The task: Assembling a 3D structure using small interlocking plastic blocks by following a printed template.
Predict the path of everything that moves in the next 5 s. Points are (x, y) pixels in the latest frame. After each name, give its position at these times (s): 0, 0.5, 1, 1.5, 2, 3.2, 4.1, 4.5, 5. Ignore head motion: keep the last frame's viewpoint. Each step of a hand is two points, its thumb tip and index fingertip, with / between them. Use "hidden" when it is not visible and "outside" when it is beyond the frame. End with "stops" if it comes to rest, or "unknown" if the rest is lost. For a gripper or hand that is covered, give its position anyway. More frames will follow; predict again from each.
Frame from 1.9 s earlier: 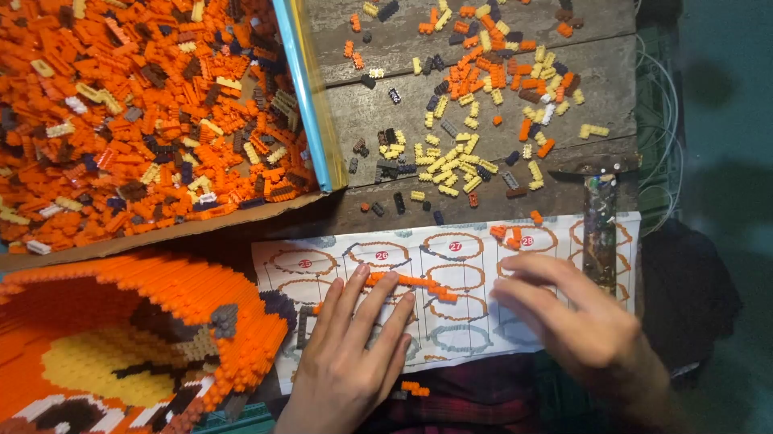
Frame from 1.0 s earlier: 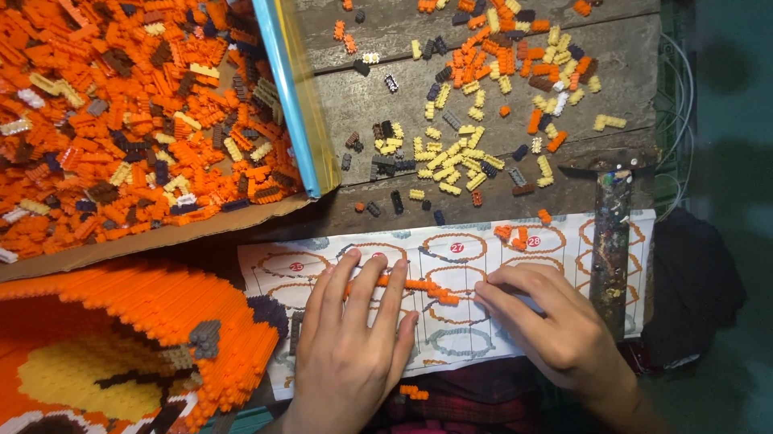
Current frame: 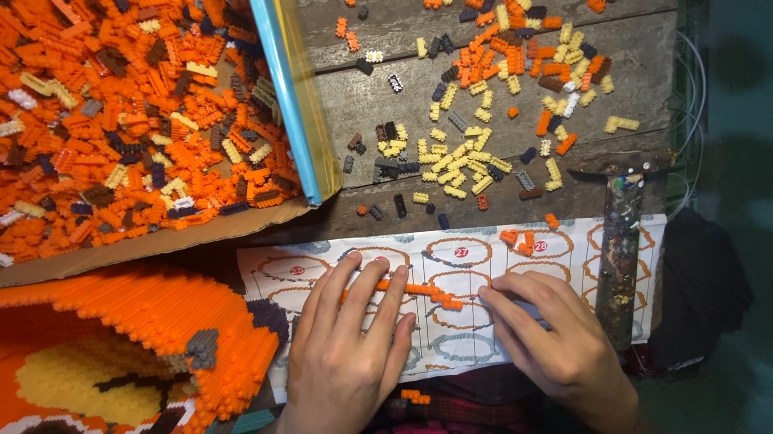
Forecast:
small orange block: hidden hidden (490, 294) (486, 296) (461, 312) hidden hidden hidden hidden
small orange block: (505, 235) (505, 235) (505, 235) (505, 235) (505, 235) hidden (479, 312) (465, 315) hidden
left hand: (411, 311)/(404, 271) (410, 313)/(404, 271) (405, 313)/(400, 278) (405, 315)/(401, 280) (439, 339)/(449, 302) stops
right hand: (496, 312)/(483, 291) (508, 320)/(491, 296) (497, 318)/(496, 296) (510, 333)/(488, 296) (469, 339)/(468, 320) (500, 247)/(506, 223) (491, 338)/(485, 316) (469, 337)/(470, 324) (468, 335)/(471, 324)

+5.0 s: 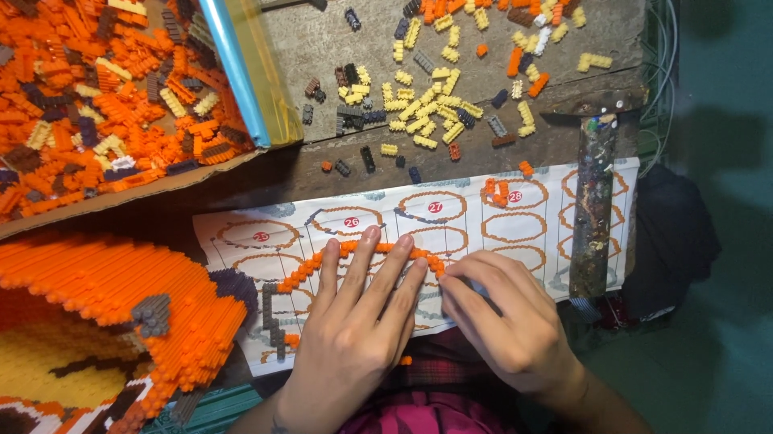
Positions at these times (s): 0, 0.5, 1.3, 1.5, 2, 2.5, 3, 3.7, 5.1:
small orange block: (490, 186) (490, 186) (452, 277) (446, 278) hidden hidden hidden hidden hidden
small orange block: (498, 199) (498, 199) (498, 199) (498, 199) (498, 199) (498, 199) (482, 234) (462, 276) (450, 284)
left hand: (420, 297)/(427, 260) (419, 295)/(426, 259) (420, 291)/(425, 261) (420, 291)/(425, 260) (422, 291)/(425, 260) (421, 290)/(426, 259) (406, 287)/(403, 252) (426, 293)/(431, 263) (421, 293)/(432, 260)
right hand: (446, 291)/(448, 281) (497, 208)/(507, 186) (452, 297)/(457, 282) (452, 299)/(453, 285) (446, 295)/(450, 285) (454, 295)/(450, 282) (494, 206)/(494, 182) (461, 295)/(469, 281) (452, 299)/(456, 292)

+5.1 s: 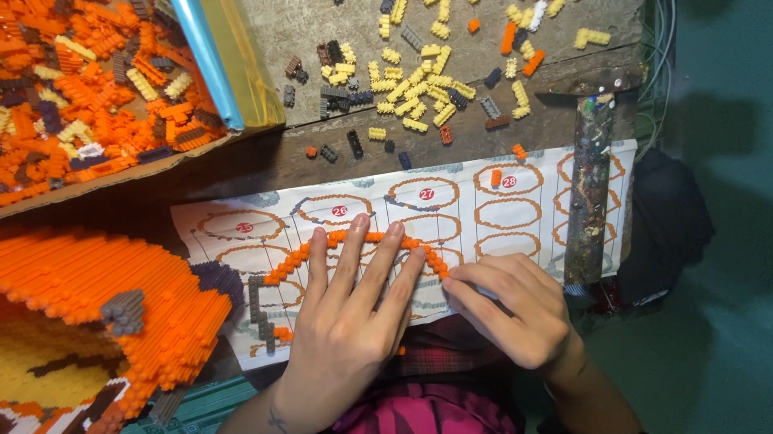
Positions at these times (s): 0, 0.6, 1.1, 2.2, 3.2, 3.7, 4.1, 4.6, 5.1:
small orange block: (495, 177) (495, 177) hidden (449, 279) hidden hidden hidden hidden hidden
small orange block: (518, 152) (518, 152) (518, 152) (518, 152) (517, 147) (493, 201) (476, 240) (455, 286) (455, 288)
left hand: (413, 284)/(424, 250) (416, 286)/(423, 251) (420, 280)/(423, 255) (440, 272)/(421, 252) (429, 273)/(424, 253) (420, 272)/(417, 255) (443, 274)/(417, 256) stops
right hand: (445, 290)/(449, 282) (454, 294)/(449, 277) (488, 195)/(490, 179) (458, 300)/(454, 287) (512, 179)/(519, 142) (488, 252)/(484, 235) (469, 285)/(471, 274) (459, 302)/(461, 292) (458, 297)/(464, 292)

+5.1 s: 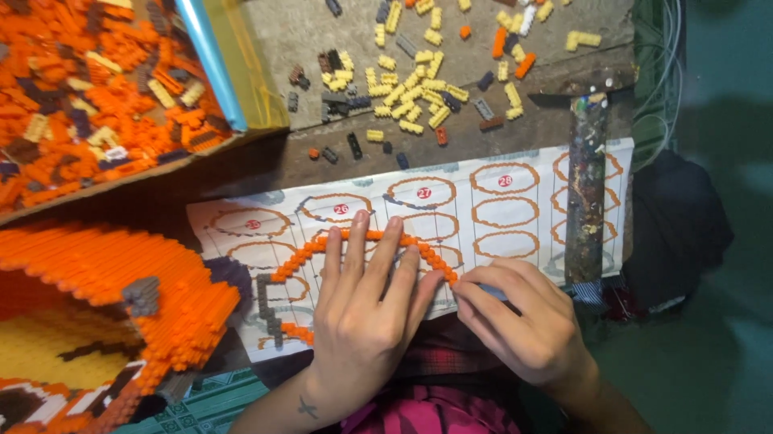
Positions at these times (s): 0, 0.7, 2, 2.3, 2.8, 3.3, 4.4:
curved orange and gray block chain: (344, 234) (343, 233) (347, 234) (345, 233) (349, 233) (346, 235) (341, 182)
left hand: (442, 269)/(415, 252) (438, 270)/(413, 252) (309, 352)/(304, 328) (302, 347)/(305, 323) (307, 347)/(309, 322) (325, 357)/(322, 333) (329, 316)/(324, 296)
right hand: (457, 292)/(462, 287) (457, 296)/(456, 285) (454, 285)/(460, 268) (451, 296)/(464, 280) (450, 301)/(464, 286) (452, 305)/(464, 293) (453, 258)/(460, 251)

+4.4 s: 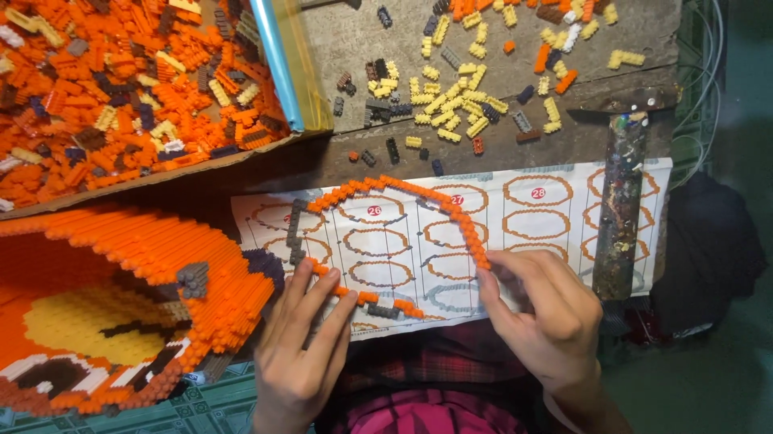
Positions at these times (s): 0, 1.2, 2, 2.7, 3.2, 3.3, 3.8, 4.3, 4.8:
left hand: (355, 313)/(353, 293) (413, 325)/(414, 305) (386, 330)/(386, 322) (390, 325)/(389, 310) (403, 321)/(401, 308) (404, 316)/(400, 304) (402, 314)/(400, 304) (398, 318)/(398, 307) (405, 322)/(401, 314)
right hand: (483, 265)/(490, 259) (552, 178)/(547, 161) (484, 300)/(476, 279) (462, 291)/(466, 277) (423, 313)/(430, 311) (418, 317)/(428, 314) (418, 312)/(425, 315) (414, 322)/(419, 322) (547, 104)/(507, 93)

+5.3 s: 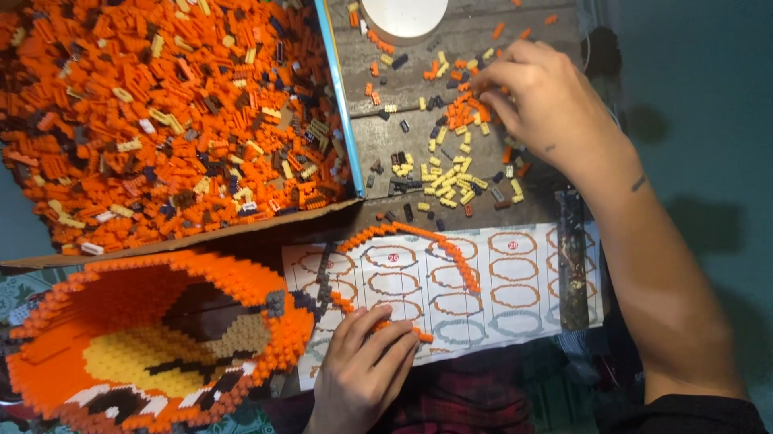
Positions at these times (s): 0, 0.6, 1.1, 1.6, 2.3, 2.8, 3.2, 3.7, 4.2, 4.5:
small orange block: hidden hidden hidden hidden (479, 294) (426, 329) (424, 328) (421, 325) stops
right hand: (486, 93)/(479, 85) (387, 44)/(425, 72) (395, 50)/(420, 71) (488, 280)/(484, 274) (483, 317)/(484, 296) (432, 337)/(433, 330) (433, 335)/(430, 328) (429, 335)/(428, 329) (429, 333)/(428, 322) (425, 334)/(424, 319)

